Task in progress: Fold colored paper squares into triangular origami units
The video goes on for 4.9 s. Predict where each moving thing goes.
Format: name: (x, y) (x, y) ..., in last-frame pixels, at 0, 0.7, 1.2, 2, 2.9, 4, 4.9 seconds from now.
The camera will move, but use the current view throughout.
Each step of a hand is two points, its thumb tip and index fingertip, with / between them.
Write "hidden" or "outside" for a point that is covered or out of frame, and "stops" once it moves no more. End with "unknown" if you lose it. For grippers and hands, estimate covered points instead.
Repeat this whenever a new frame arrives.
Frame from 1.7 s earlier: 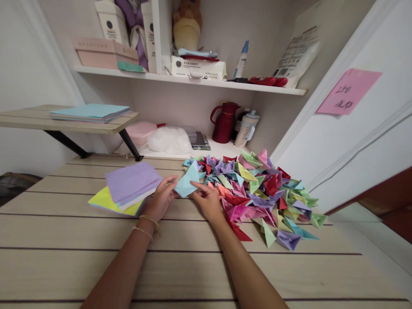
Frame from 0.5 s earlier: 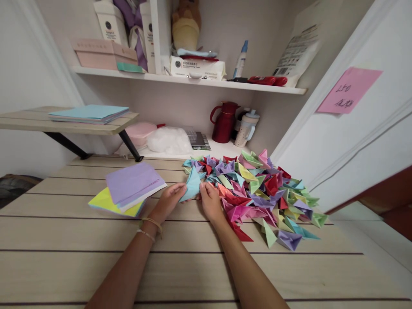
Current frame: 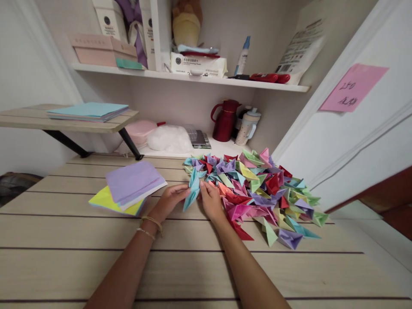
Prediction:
light blue folded origami paper: (192, 189) (196, 191) (193, 192) (194, 191) (183, 196) (185, 211) (185, 229)
left hand: (192, 192)/(194, 187) (193, 197)/(194, 187) (192, 194)/(194, 189) (191, 196)/(192, 189) (182, 197)/(187, 191) (185, 228)/(184, 216) (184, 245)/(177, 229)
right hand: (202, 184)/(198, 194) (201, 184)/(196, 192) (201, 183)/(195, 189) (201, 183)/(195, 187) (187, 197)/(185, 186) (196, 220)/(191, 213) (199, 235)/(192, 225)

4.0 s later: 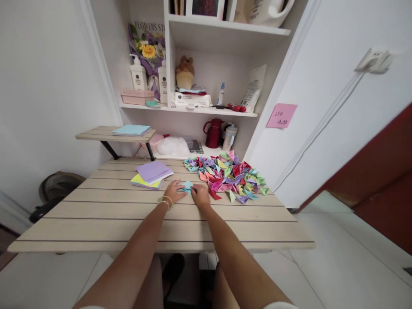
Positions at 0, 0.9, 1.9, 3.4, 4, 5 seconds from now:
light blue folded origami paper: (187, 186) (187, 194) (186, 197) (192, 177) (186, 173) (187, 174)
left hand: (187, 195)/(186, 189) (186, 202)/(182, 195) (182, 194)/(181, 194) (190, 185)/(189, 186) (181, 173)/(183, 176) (184, 174)/(183, 176)
right hand: (193, 191)/(190, 188) (194, 197)/(190, 193) (190, 194)/(192, 193) (198, 172)/(197, 174) (190, 175)/(190, 176) (187, 179)/(188, 177)

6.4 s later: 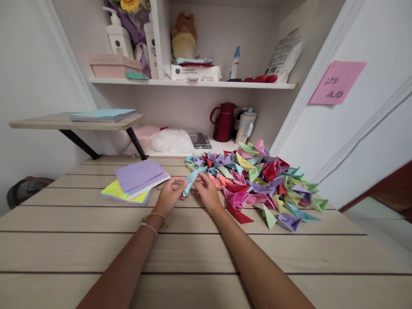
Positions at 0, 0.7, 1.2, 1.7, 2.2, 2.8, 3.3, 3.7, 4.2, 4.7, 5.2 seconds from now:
light blue folded origami paper: (191, 181) (190, 189) (185, 188) (187, 187) (185, 188) (186, 186) (187, 185) (185, 182) (189, 184) (189, 188) (188, 181)
left hand: (188, 183)/(185, 183) (191, 186)/(187, 187) (184, 181)/(184, 178) (183, 180)/(188, 185) (186, 182)/(184, 181) (182, 180)/(177, 182) (189, 188)/(186, 178) (185, 185)/(177, 180) (188, 184)/(185, 181) (187, 183)/(183, 180) (188, 188)/(183, 176)
right hand: (194, 183)/(192, 174) (192, 186)/(187, 179) (190, 186)/(186, 181) (190, 191)/(183, 186) (193, 187)/(187, 177) (191, 186)/(191, 184) (193, 186)/(191, 183) (189, 189)/(187, 184) (192, 183)/(191, 181) (192, 181)/(192, 179) (189, 186)/(190, 176)

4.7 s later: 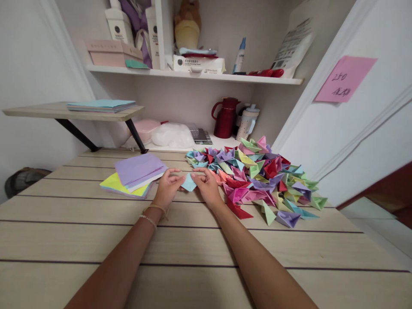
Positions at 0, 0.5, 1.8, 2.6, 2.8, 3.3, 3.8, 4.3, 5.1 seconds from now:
light blue folded origami paper: (189, 183) (188, 176) (186, 178) (191, 175) (188, 178) stops
right hand: (193, 176)/(192, 173) (189, 181)/(190, 170) (192, 177)/(191, 184) (195, 178)/(195, 174) (195, 179)/(192, 177) (195, 179)/(190, 177) (192, 179)/(190, 177) (190, 180)/(189, 179) (194, 178)/(193, 179)

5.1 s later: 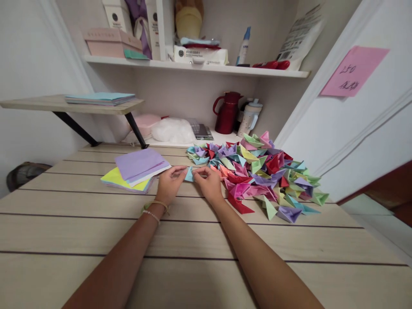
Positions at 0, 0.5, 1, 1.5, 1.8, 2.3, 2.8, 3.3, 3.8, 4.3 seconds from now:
light blue folded origami paper: (189, 174) (192, 171) (192, 170) (192, 170) (189, 175) (184, 170) (185, 172) (182, 172) (180, 191) (179, 186)
left hand: (188, 173)/(187, 169) (189, 174)/(188, 169) (193, 178)/(192, 168) (192, 177)/(190, 168) (191, 177)/(188, 170) (188, 171)/(184, 169) (184, 170)/(185, 172) (176, 165)/(179, 167) (183, 171)/(179, 166) (179, 173)/(173, 166)
right hand: (195, 173)/(194, 174) (196, 171)/(198, 172) (194, 172)/(197, 173) (192, 176)/(195, 172) (192, 174)/(192, 173) (190, 174)/(191, 172) (190, 174)/(191, 174) (191, 172)/(192, 168) (190, 175)/(190, 175) (180, 196)/(184, 188)

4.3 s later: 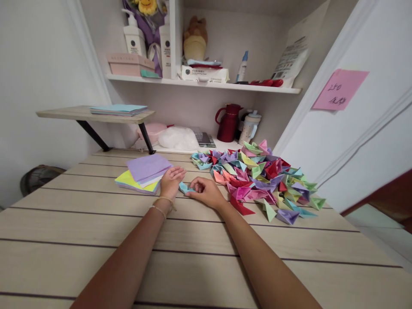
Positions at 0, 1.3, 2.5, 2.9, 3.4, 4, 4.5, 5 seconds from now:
purple paper sheet: (149, 167) (149, 167) (148, 163) (150, 163) (165, 159) (195, 171) stops
left hand: (185, 176)/(180, 169) (165, 175)/(158, 167) (160, 170)/(157, 171) (162, 170)/(160, 173) (174, 167)/(173, 166) (186, 173)/(187, 173) (193, 179)/(190, 169) (188, 171)/(183, 174)
right hand: (187, 196)/(190, 189) (229, 164)/(236, 154) (204, 177)/(200, 172) (204, 177)/(200, 173) (197, 180)/(201, 167) (197, 183)/(202, 168) (204, 175)/(209, 170) (203, 174)/(209, 171)

